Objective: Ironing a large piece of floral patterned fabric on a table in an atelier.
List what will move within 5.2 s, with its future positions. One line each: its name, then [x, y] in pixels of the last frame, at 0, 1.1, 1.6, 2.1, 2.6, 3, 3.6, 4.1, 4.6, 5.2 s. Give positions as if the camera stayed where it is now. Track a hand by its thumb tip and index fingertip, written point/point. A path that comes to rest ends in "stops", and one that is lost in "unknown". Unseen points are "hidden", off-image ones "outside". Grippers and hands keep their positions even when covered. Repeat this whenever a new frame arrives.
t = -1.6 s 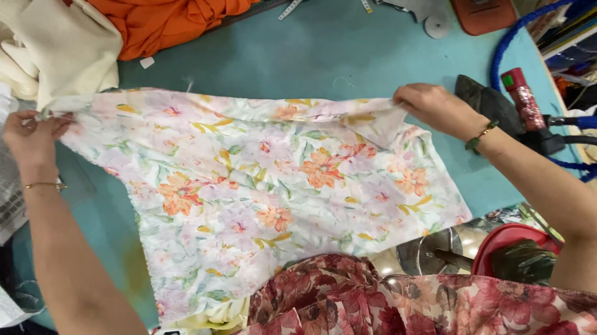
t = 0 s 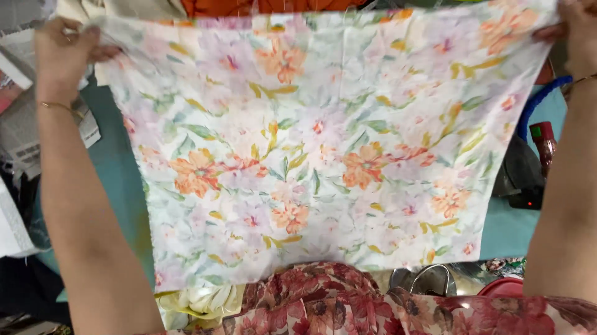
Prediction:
steam iron with red handle and blue hose: [530, 167] [530, 167] [530, 167] [553, 211] [454, 228] [447, 177] [469, 98] [465, 125] [480, 76] [474, 158]
left hand: [91, 34]/[86, 31] [311, 105]/[303, 86] [361, 188]/[362, 154] [396, 220]/[410, 193] [395, 154]/[405, 126] [392, 144]/[395, 115] [404, 151]/[405, 128] [406, 148]/[405, 125] [410, 144]/[408, 122] [401, 148]/[402, 125]
right hand: [562, 6]/[557, 19] [364, 104]/[370, 80] [551, 138]/outside [562, 188]/[589, 200] [452, 217]/[476, 202] [454, 155]/[476, 161] [487, 57]/[505, 70] [477, 82]/[498, 100] [504, 37]/[508, 49] [491, 121]/[506, 139]

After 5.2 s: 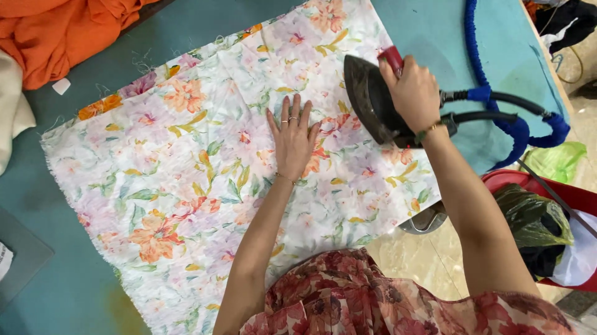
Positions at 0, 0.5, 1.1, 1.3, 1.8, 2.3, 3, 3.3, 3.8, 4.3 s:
steam iron with red handle and blue hose: [385, 102] [333, 121] [297, 44] [310, 29] [335, 34] [292, 96] [265, 80] [266, 78] [274, 66] [292, 47]
left hand: [318, 124]/[308, 103] [262, 127]/[240, 104] [254, 125]/[230, 100] [252, 123]/[229, 98] [251, 122]/[227, 97] [252, 125]/[229, 107] [294, 133]/[267, 116] [288, 119]/[282, 115] [257, 158]/[244, 151] [240, 169]/[221, 159]
right hand: [381, 64]/[403, 72] [318, 93]/[343, 89] outside/[301, 3] outside outside [268, 66]/[297, 62] [235, 46]/[264, 46] [236, 45]/[265, 42] [242, 30]/[271, 30] [267, 7]/[294, 10]

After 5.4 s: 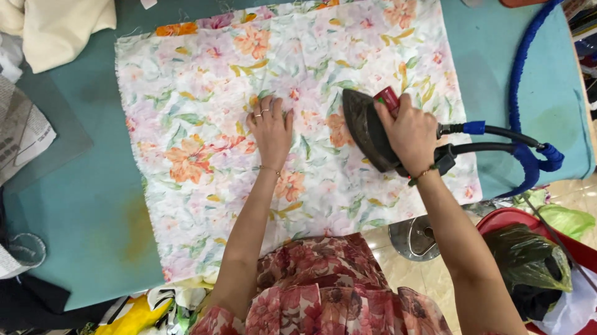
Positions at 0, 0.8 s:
steam iron with red handle and blue hose: [384, 131] [313, 114]
left hand: [291, 113]/[280, 100] [189, 144]/[174, 132]
right hand: [377, 104]/[400, 109] [301, 82]/[325, 91]

